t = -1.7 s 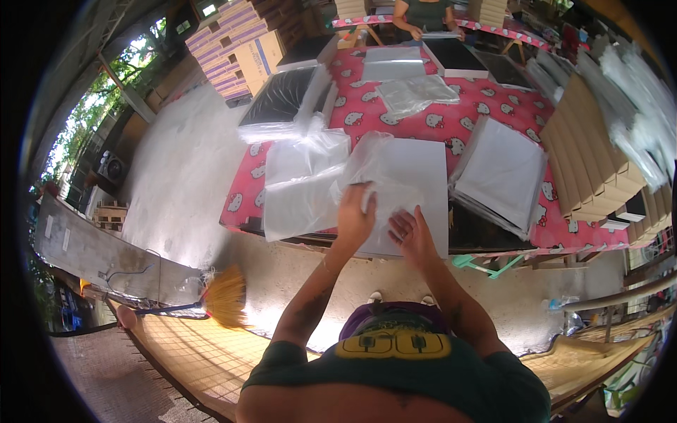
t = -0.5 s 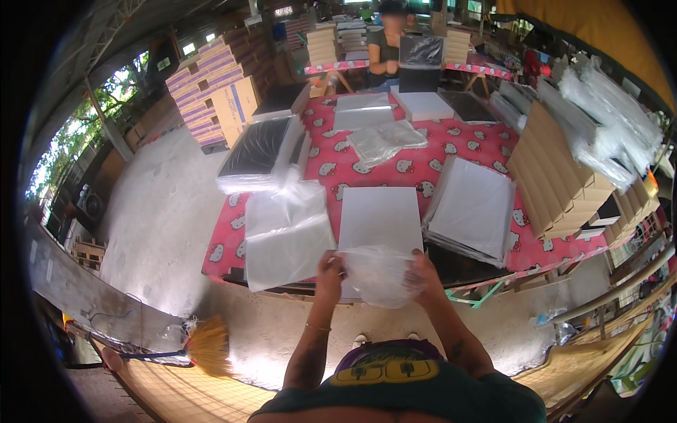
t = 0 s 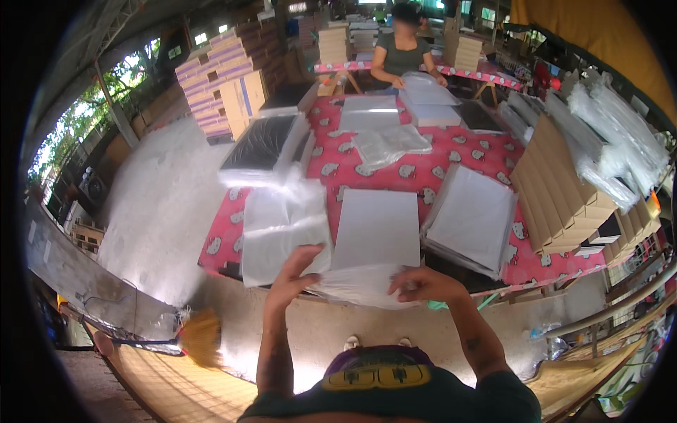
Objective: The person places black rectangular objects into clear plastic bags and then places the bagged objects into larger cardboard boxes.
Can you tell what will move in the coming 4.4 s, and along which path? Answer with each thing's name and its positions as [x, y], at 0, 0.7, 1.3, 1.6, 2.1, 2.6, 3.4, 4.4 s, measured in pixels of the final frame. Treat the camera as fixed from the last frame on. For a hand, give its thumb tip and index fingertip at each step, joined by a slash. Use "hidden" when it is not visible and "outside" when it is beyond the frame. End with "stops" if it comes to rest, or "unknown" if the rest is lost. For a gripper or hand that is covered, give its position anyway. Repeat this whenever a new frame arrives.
black and white rectangular board: [378, 237] [378, 237] [378, 237] [378, 237] [378, 237] [383, 253] [385, 185] [482, 203]
clear plastic bag: [362, 286] [327, 286] [387, 305] [380, 300] [378, 305] [374, 311] [381, 184] [482, 202]
left hand: [325, 275]/[328, 248] [297, 252]/[298, 260] [327, 327]/[334, 330] [310, 306]/[334, 310] [325, 295]/[333, 289] [327, 301]/[330, 292] [319, 217]/[323, 213] [436, 219]/[440, 212]
right hand: [403, 295]/[393, 285] [408, 304]/[410, 303] [455, 280]/[444, 294] [438, 288]/[416, 288] [434, 315]/[427, 299] [423, 317]/[429, 302] [432, 238]/[428, 233] [516, 244]/[511, 244]

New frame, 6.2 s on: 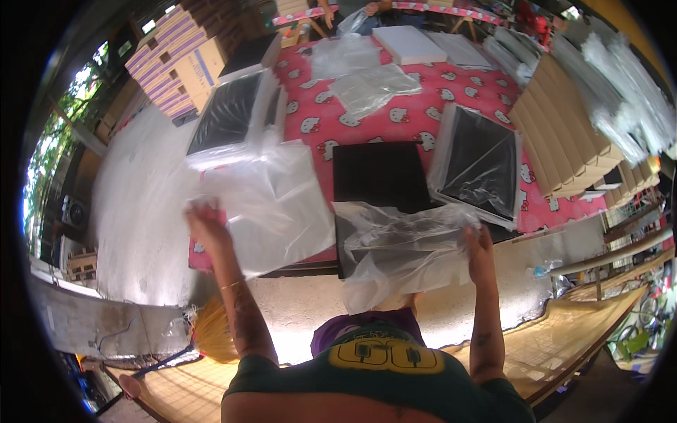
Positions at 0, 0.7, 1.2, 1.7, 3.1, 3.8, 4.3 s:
black and white rectangular board: [382, 196] [382, 196] [382, 196] [382, 196] [382, 196] [391, 243] [372, 152]
clear plastic bag: [407, 249] [385, 238] [382, 258] [381, 254] [373, 286] [387, 278] [372, 155]
left hand: [189, 214]/[191, 205] [381, 231]/[381, 233] [334, 259]/[337, 259] [339, 273]/[330, 244] [321, 289]/[330, 276] [288, 260]/[290, 237] [303, 200]/[308, 194]
right hand: [473, 225]/[462, 220] [392, 238]/[389, 233] [407, 269]/[405, 250] [418, 269]/[423, 264] [433, 291]/[426, 280] [491, 272]/[478, 235] [445, 184]/[438, 180]

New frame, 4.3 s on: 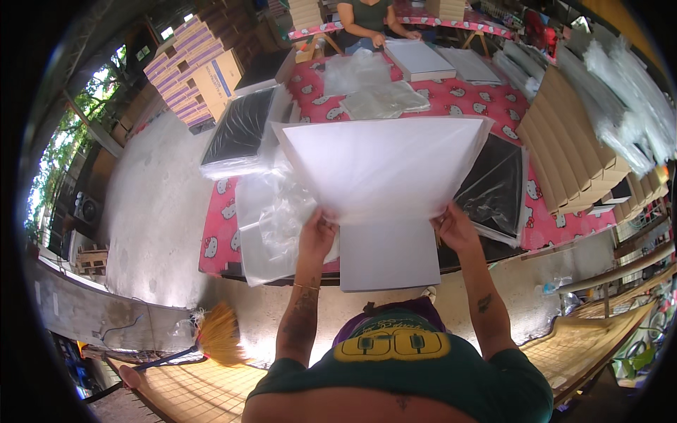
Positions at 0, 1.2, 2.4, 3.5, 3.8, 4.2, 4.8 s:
black and white rectangular board: [385, 169] [461, 170] [485, 182] stops
clear plastic bag: [385, 171] [460, 173] [485, 184] stops
clear plastic bag: [277, 227] [277, 227] [373, 249] [389, 249] [390, 235] [396, 269] [384, 286]
left hand: [318, 211]/[323, 205] [365, 239]/[368, 241] [345, 233]/[342, 235] [368, 211]/[362, 223] [395, 219]/[388, 219] [380, 254]/[377, 251] [371, 282]/[370, 275]
right hand: [452, 202]/[446, 198] [481, 227]/[488, 218] [407, 243]/[406, 246] [439, 252]/[430, 253] [426, 231]/[417, 220] [415, 261]/[404, 254] [402, 272]/[396, 263]

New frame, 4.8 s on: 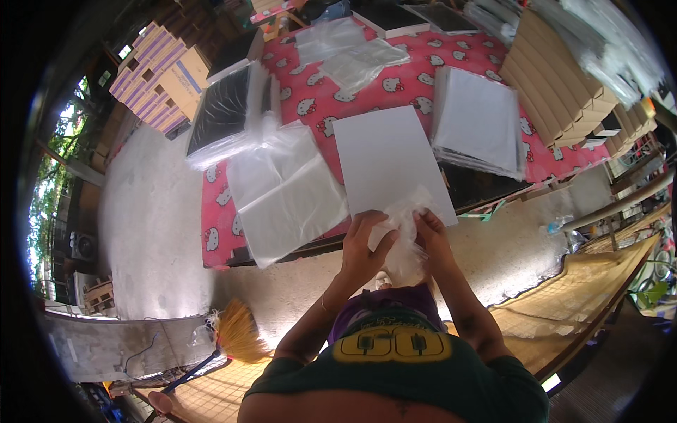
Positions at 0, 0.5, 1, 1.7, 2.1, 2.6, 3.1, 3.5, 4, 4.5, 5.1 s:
black and white rectangular board: [390, 167] [390, 167] [390, 167] [390, 167] [390, 167] [390, 167] [390, 167] [396, 194] [381, 118] [386, 213] [407, 56]
clear plastic bag: [404, 235] [397, 222] [403, 226] [390, 206] [381, 224] [415, 211] [412, 256] [409, 254] [381, 122] [386, 213] [409, 56]
left hand: [390, 233]/[388, 226] [345, 219]/[346, 213] [395, 218]/[406, 175] [344, 215]/[349, 201] [332, 201]/[341, 208] [333, 240]/[341, 245] [362, 266]/[359, 252] [350, 262]/[350, 252] [281, 145]/[290, 126] [325, 183]/[326, 170] [371, 107]/[370, 103]
right hand: [418, 217]/[409, 210] [448, 198]/[431, 193] [426, 220]/[424, 216] [468, 190]/[467, 185] [449, 234]/[434, 225] [476, 184]/[460, 185] [459, 240]/[457, 221] [465, 240]/[463, 227] [488, 122]/[476, 109] [447, 170]/[438, 166] [482, 137]/[474, 134]

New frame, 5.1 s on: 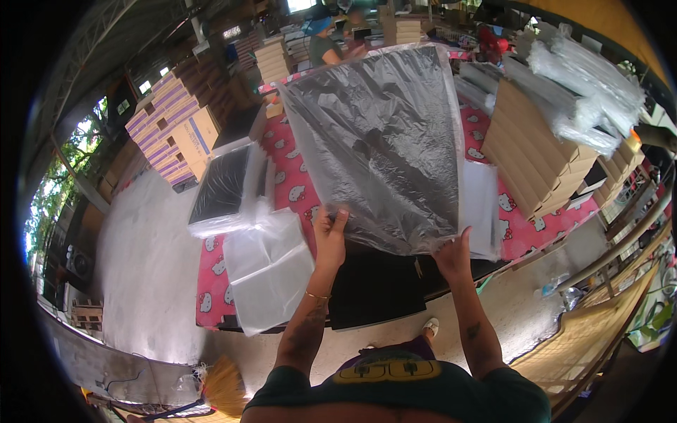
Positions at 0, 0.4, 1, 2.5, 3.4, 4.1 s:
black and white rectangular board: [383, 153] [448, 163] [463, 203] [457, 207] stops
clear plastic bag: [383, 155] [447, 166] [463, 205] [456, 208] stops
clear plastic bag: [269, 273] [269, 273] [269, 273] [431, 269] [395, 285] [365, 316]
left hand: [344, 209]/[345, 204] [400, 223]/[405, 228] [305, 283]/[304, 275] [223, 263]/[231, 261] [338, 284]/[340, 283] [339, 334]/[345, 329]
right hand: [455, 227]/[449, 224] [483, 216]/[483, 211] [485, 240]/[486, 236] [524, 248]/[509, 242] [380, 308]/[385, 304] [361, 362]/[353, 357]

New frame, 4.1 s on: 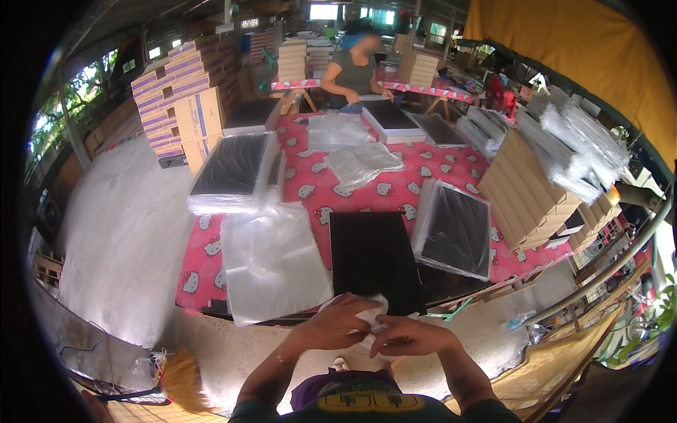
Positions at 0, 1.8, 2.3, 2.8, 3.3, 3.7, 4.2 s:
black and white rectangular board: [373, 261] [373, 261] [373, 261] [373, 261] [386, 267] [390, 253] [369, 301]
clear plastic bag: [368, 317] [362, 319] [392, 327] [378, 334] [386, 319] [385, 255] [368, 303]
left hand: [363, 325]/[370, 320] [322, 273]/[334, 277] [338, 339]/[335, 338] [339, 329]/[335, 314] [334, 317]/[335, 305] [305, 244]/[312, 226] [326, 273]/[327, 265]
right hand: [384, 352]/[376, 348] [428, 319]/[411, 318] [453, 320]/[440, 312] [428, 327]/[429, 308] [445, 309]/[444, 301] [483, 260]/[477, 239] [415, 269]/[417, 258]

